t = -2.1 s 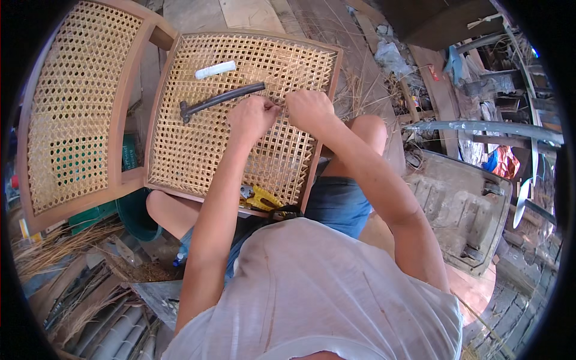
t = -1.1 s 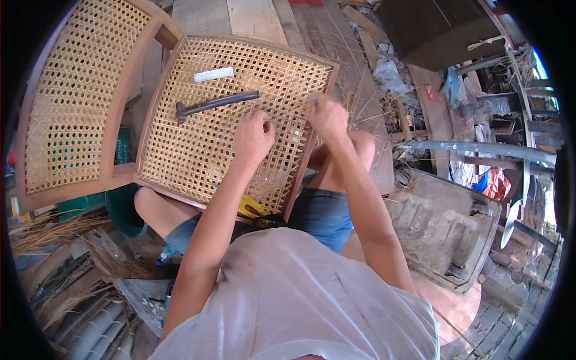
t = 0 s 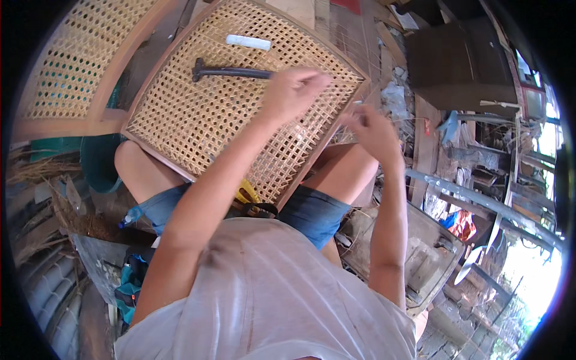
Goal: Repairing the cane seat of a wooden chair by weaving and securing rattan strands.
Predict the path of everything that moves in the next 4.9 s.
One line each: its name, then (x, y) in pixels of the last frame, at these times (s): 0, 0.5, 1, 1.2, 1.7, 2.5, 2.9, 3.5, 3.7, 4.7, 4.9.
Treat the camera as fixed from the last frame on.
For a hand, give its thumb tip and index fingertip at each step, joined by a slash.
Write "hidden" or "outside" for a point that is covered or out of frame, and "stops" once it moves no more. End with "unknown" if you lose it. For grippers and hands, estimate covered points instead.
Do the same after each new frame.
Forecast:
small silver weaving tool: hidden (305, 112) (305, 105) (301, 106) (291, 107) (274, 109) (266, 106) (257, 104) (252, 108) (288, 81) (359, 109)
thin rattan strand: (340, 97) (302, 109) (303, 103) (318, 106) (364, 106) hidden hidden hidden hidden hidden (355, 116)
left hand: (329, 86)/(326, 89) (296, 97)/(288, 97) (302, 108)/(291, 103) (294, 109)/(292, 105) (335, 108)/(334, 102) (357, 115)/(353, 114) (359, 117)/(356, 116) (360, 117)/(357, 115) (360, 116)/(357, 114) (360, 112)/(359, 106) (357, 113)/(356, 112)
right hand: (353, 113)/(359, 111) (318, 116)/(319, 118) (315, 110)/(322, 111) (333, 107)/(345, 112) (387, 109)/(395, 118) (279, 110)/(275, 109) (272, 112)/(269, 112) (255, 111)/(257, 109) (255, 114)/(256, 113) (291, 95)/(282, 81) (361, 122)/(355, 109)

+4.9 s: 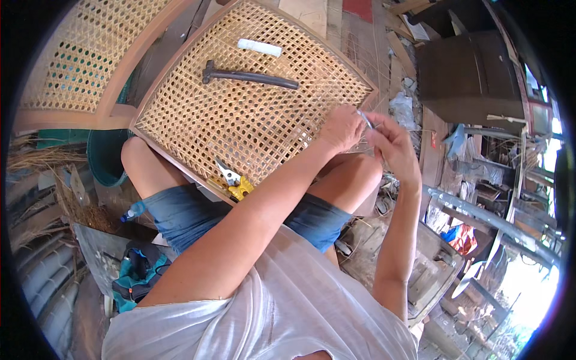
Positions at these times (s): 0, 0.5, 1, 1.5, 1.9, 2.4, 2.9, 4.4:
small silver weaving tool: (365, 120) (340, 123) (314, 110) (319, 112) (336, 109) (358, 107) hidden (379, 106)
thin rattan strand: (362, 126) (327, 103) (311, 110) (316, 113) (360, 115) (351, 99) (324, 109) (371, 104)
left hand: (364, 123)/(362, 122) (322, 100)/(318, 95) (309, 105)/(305, 101) (313, 116)/(310, 109) (306, 117)/(307, 112) (342, 99)/(339, 99) (317, 104)/(311, 102) (360, 105)/(359, 104)
right hand: (367, 133)/(362, 119) (351, 129)/(351, 123) (326, 122)/(326, 119) (332, 119)/(338, 117) (384, 119)/(392, 126) (368, 114)/(372, 120) (337, 122)/(336, 121) (385, 115)/(388, 122)

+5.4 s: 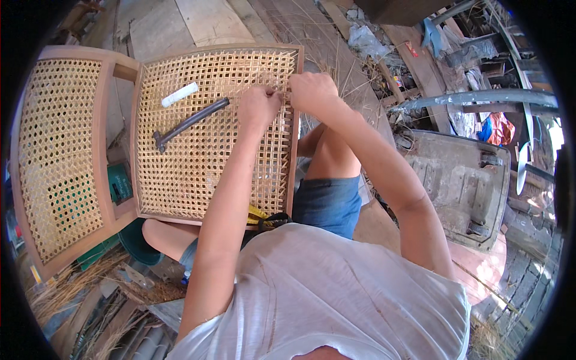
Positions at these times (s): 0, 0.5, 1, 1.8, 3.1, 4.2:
yellow-handled cutting pliers: (256, 215) (256, 215) (256, 215) (256, 215) (256, 215) (329, 135)
small silver weaving tool: hidden hidden (342, 73) (311, 82) (231, 153) hidden
thin rattan strand: (283, 93) (298, 85) (304, 84) (292, 115) hidden (298, 85)
left hand: (278, 95)/(273, 95) (278, 102)/(277, 100) (214, 156)/(208, 142) (179, 201)/(170, 192) (191, 183)/(173, 173) (290, 93)/(285, 87)
right hand: (294, 96)/(300, 92) (326, 68)/(344, 68) (325, 74)/(328, 79) (299, 95)/(290, 96) (233, 160)/(231, 148) (316, 122)/(317, 116)

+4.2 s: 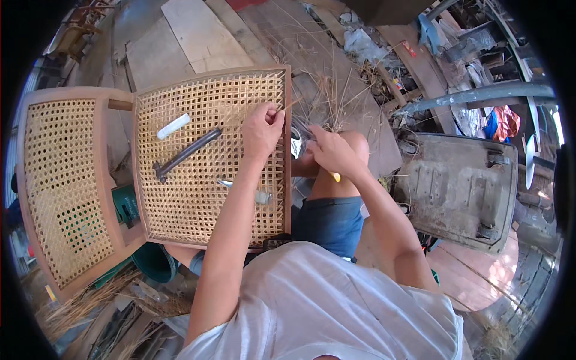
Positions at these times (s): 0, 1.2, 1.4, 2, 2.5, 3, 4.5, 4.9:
dark metal hammer: (187, 151) (187, 151) (187, 151) (187, 151) (187, 151) (204, 156) (338, 119) (341, 121)
yellow-handled cutting pliers: (322, 158) (318, 134) (303, 146) (260, 179) (262, 183) stops
yellow-handled awl: hidden hidden hidden (246, 244) (213, 235) (209, 237) (265, 91) (271, 92)
left hand: (282, 115)/(276, 110) (286, 111)/(285, 105) (246, 118)/(247, 113) (250, 242)/(254, 230) (222, 251)/(227, 237) (205, 244)/(203, 233) (274, 92)/(267, 85) (279, 94)/(272, 86)
right hand: (310, 144)/(311, 136) (302, 118)/(306, 114) (294, 144)/(295, 127) (262, 204)/(259, 198) (224, 181)/(215, 177) (219, 161)/(218, 153) (345, 149)/(343, 141) (347, 148)/(347, 139)

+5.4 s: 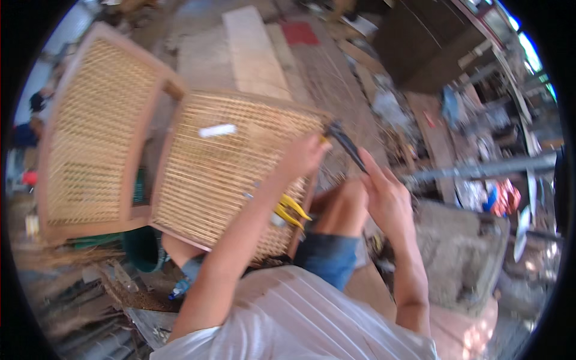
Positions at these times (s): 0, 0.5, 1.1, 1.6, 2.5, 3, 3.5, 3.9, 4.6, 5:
dark metal hammer: (347, 147) (351, 150) (242, 227) (255, 231) stops
yellow-handled awl: (322, 139) (325, 141) (325, 141) (325, 141) (325, 141) (325, 141) (325, 141) (326, 138) (307, 147) (287, 161)
left hand: (327, 145)/(322, 134) (327, 149)/(326, 136) (196, 209)/(190, 199) (204, 214)/(195, 204) (204, 215)/(195, 205) (203, 215)/(195, 204) (199, 213)/(193, 203) (209, 195)/(201, 183) (260, 143)/(261, 138) (306, 145)/(308, 142)
right hand: (365, 178)/(367, 148) (365, 180)/(364, 152) (275, 237)/(259, 228) (371, 250)/(372, 249) (350, 225)/(354, 228) (330, 189)/(335, 196) (342, 228)/(348, 231) (328, 146)/(337, 131) (294, 158)/(299, 145) (279, 189)/(282, 186)

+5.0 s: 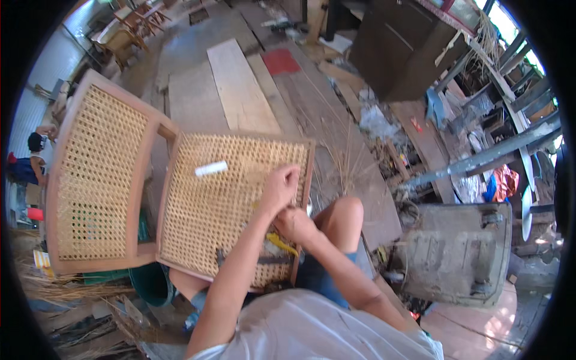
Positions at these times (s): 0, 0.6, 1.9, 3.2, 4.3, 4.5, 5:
yellow-handled awl: (277, 192) (254, 212) stops
left hand: (294, 173)/(296, 170) (305, 187)/(304, 179) (297, 179)/(295, 178) (297, 179)/(295, 176) (241, 195)/(244, 194) (187, 241)/(186, 236) (215, 259)/(203, 247)
right hand: (274, 218)/(278, 214) (317, 197)/(319, 177) (302, 197)/(302, 175) (314, 184)/(310, 173) (338, 210)/(331, 199) (363, 218)/(356, 209) (343, 230)/(343, 228)

